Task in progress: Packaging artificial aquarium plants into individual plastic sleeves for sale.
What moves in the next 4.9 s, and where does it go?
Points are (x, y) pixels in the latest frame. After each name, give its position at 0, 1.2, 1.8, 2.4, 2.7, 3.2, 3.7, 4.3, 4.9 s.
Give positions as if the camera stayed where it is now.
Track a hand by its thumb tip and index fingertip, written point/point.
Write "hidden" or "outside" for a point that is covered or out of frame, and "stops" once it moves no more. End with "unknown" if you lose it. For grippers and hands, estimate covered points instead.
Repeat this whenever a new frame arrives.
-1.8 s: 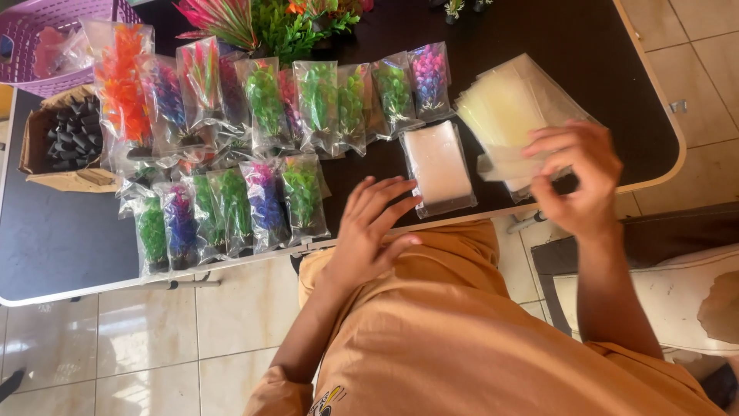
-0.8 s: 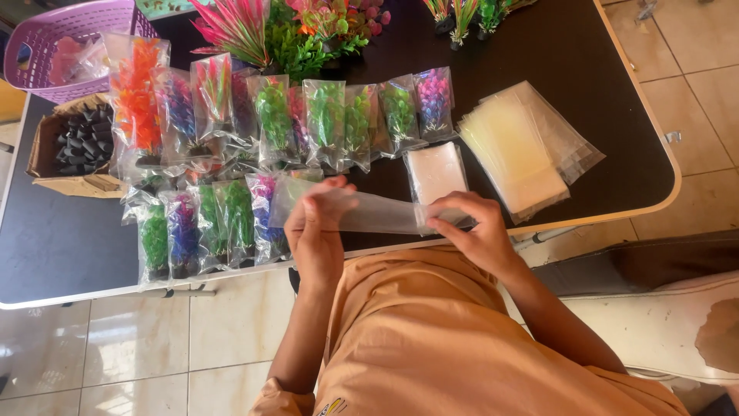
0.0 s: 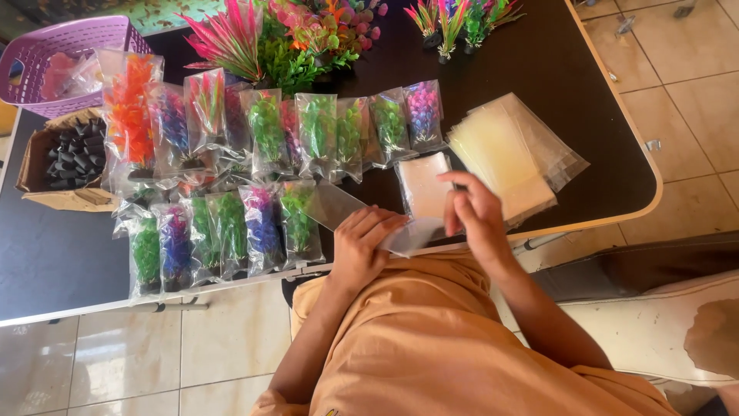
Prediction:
clear plastic sleeve: (364, 218) (358, 210) (355, 209) (353, 208) stops
green artificial plant with pink flower: (478, 28) (461, 34) (501, 19) (445, 165) (435, 199) (420, 206) (411, 208) (411, 198) (408, 216)
left hand: (390, 229)/(407, 222) (381, 214)/(388, 209) (362, 206)/(377, 206) (371, 209)/(376, 207) (388, 218)/(374, 220) (389, 217)/(373, 214) (381, 211)/(369, 207) (387, 224)/(380, 202) (399, 236)/(389, 212)
right hand: (460, 198)/(437, 180) (459, 63)/(486, 5) (480, 11)/(493, 6) (417, 181)/(419, 161) (411, 215)/(418, 199) (398, 219)/(401, 202) (392, 219)/(393, 203) (394, 221)/(390, 191) (391, 229)/(389, 218)

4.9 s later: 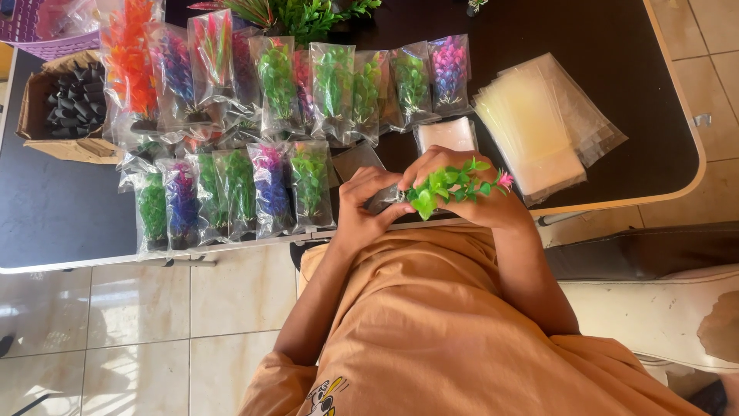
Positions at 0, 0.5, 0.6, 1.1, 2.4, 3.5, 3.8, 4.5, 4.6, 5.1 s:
clear plastic sleeve: (366, 171) (366, 170) (366, 170) (365, 168) (371, 174) (376, 177) (381, 178) (374, 174) stops
green artificial plant with pink flower: (446, 186) (439, 172) (436, 183) (429, 167) (438, 192) (444, 177) (437, 177) (435, 177) (435, 176) (437, 167)
left hand: (417, 207)/(407, 181) (414, 202)/(404, 179) (415, 200)/(406, 177) (406, 192)/(399, 176) (426, 218)/(426, 189) (424, 206)/(419, 174) (425, 201)/(419, 163) (424, 205)/(417, 161) (421, 198)/(414, 157) (406, 181)/(405, 166)
right hand: (411, 199)/(410, 187) (422, 187)/(423, 164) (414, 190)/(414, 174) (407, 211)/(410, 137) (417, 189)/(419, 191) (430, 178)/(429, 161) (418, 202)/(415, 151) (416, 193)/(415, 155) (419, 187)/(417, 154) (424, 169)/(435, 156)

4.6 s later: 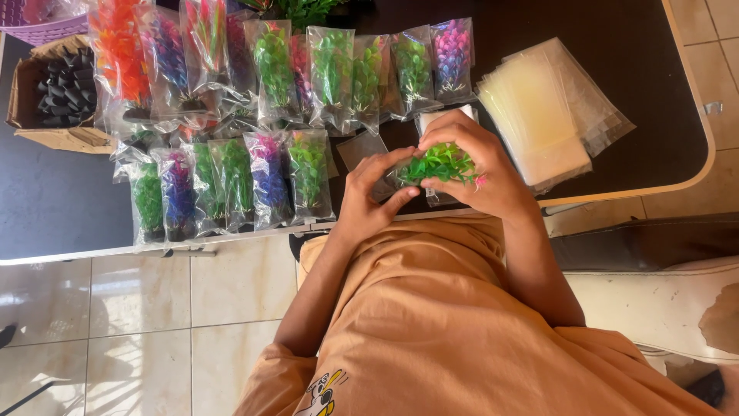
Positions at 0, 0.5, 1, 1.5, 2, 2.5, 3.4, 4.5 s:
green artificial plant with pink flower: (436, 168) (439, 158) (440, 157) (428, 169) (432, 174) (429, 179) (425, 182) (430, 178)
left hand: (422, 190)/(415, 148) (406, 173)/(406, 157) (405, 177)/(407, 177) (399, 175)/(399, 171) (413, 185)/(398, 152) (411, 193)/(401, 160) (386, 169)/(393, 176) (413, 184)/(405, 150)
right hand: (421, 179)/(419, 145) (425, 160)/(437, 148) (426, 159)/(439, 145) (413, 179)/(422, 160) (418, 176)/(435, 177) (419, 176)/(431, 186) (422, 170)/(425, 192) (418, 175)/(424, 180)

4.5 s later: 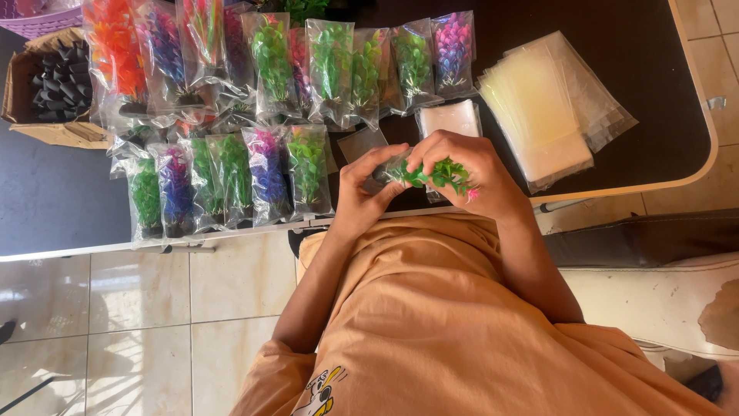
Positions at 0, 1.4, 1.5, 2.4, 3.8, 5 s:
green artificial plant with pink flower: (431, 174) (417, 180) (417, 181) (419, 181) (405, 176) (401, 182)
left hand: (413, 181)/(406, 147) (401, 174)/(394, 155) (401, 173)/(393, 155) (406, 181)/(399, 154) (398, 176)/(387, 131) (404, 178)/(402, 161)
right hand: (418, 172)/(425, 177) (425, 192)/(401, 169) (425, 193)/(403, 174) (421, 196)/(401, 171) (413, 173)/(412, 168) (409, 173)/(412, 180)

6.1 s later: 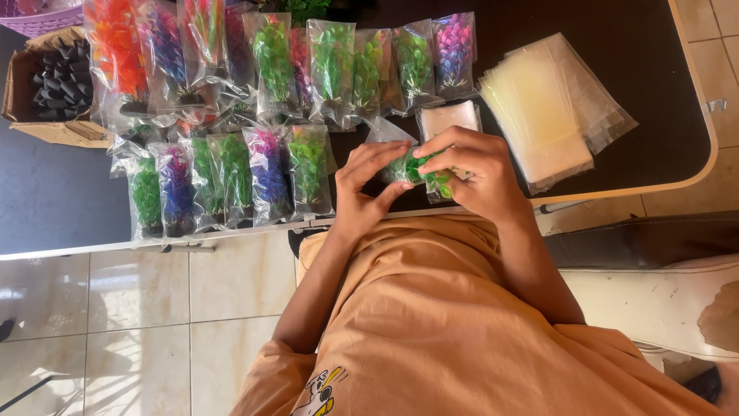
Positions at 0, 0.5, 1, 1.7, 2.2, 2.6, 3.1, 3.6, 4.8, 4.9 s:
clear plastic sleeve: (390, 156) (386, 153) (386, 149) (384, 152) (376, 153) (374, 158) (365, 160) (369, 163) (374, 165) (374, 167)
green artificial plant with pink flower: (416, 170) (413, 168) (413, 167) (415, 172) (412, 167) (403, 177) (399, 182) (403, 173) (398, 174) (397, 179)
left hand: (418, 181)/(410, 147) (411, 177)/(398, 145) (419, 182)/(401, 140) (420, 180)/(409, 149) (410, 171)/(398, 152) (413, 180)/(406, 151) (409, 183)/(404, 161) (406, 177)/(395, 148) (423, 186)/(401, 143) (420, 186)/(407, 145)
right hand: (432, 161)/(418, 173) (409, 196)/(396, 149) (419, 166)/(411, 160) (408, 176)/(402, 166) (415, 178)/(407, 156) (412, 176)/(409, 184) (403, 179)/(402, 188) (408, 188)/(401, 168) (413, 167)/(413, 188) (410, 173)/(413, 196)

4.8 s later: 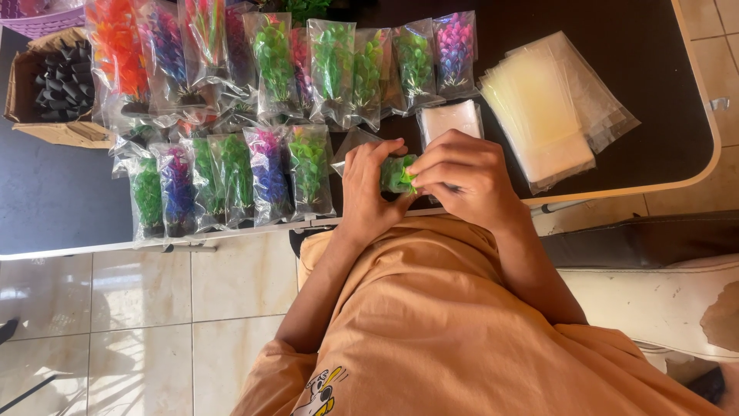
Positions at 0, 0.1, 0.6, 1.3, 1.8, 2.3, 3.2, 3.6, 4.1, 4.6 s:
clear plastic sleeve: (374, 165) (374, 167) (371, 169) (383, 166) (390, 165) (382, 165) (380, 168) (378, 158) (392, 160) (380, 168)
green artificial plant with pink flower: (398, 174) (397, 179) (393, 186) (405, 177) (406, 176) (400, 178) (398, 180) (409, 161) (413, 161) (402, 178)
left hand: (423, 186)/(401, 143) (420, 186)/(407, 145) (402, 182)/(402, 168) (429, 197)/(417, 155) (430, 196)/(418, 157) (423, 183)/(411, 159) (417, 185)/(414, 166) (413, 151)/(417, 137) (420, 177)/(416, 133) (399, 176)/(410, 158)
right hand: (413, 167)/(413, 188) (410, 173)/(413, 196) (403, 176)/(409, 196) (417, 167)/(412, 173) (416, 170)/(420, 182) (414, 167)/(422, 181) (410, 169)/(410, 181) (422, 153)/(417, 154) (430, 155)/(434, 154) (407, 168)/(404, 174)

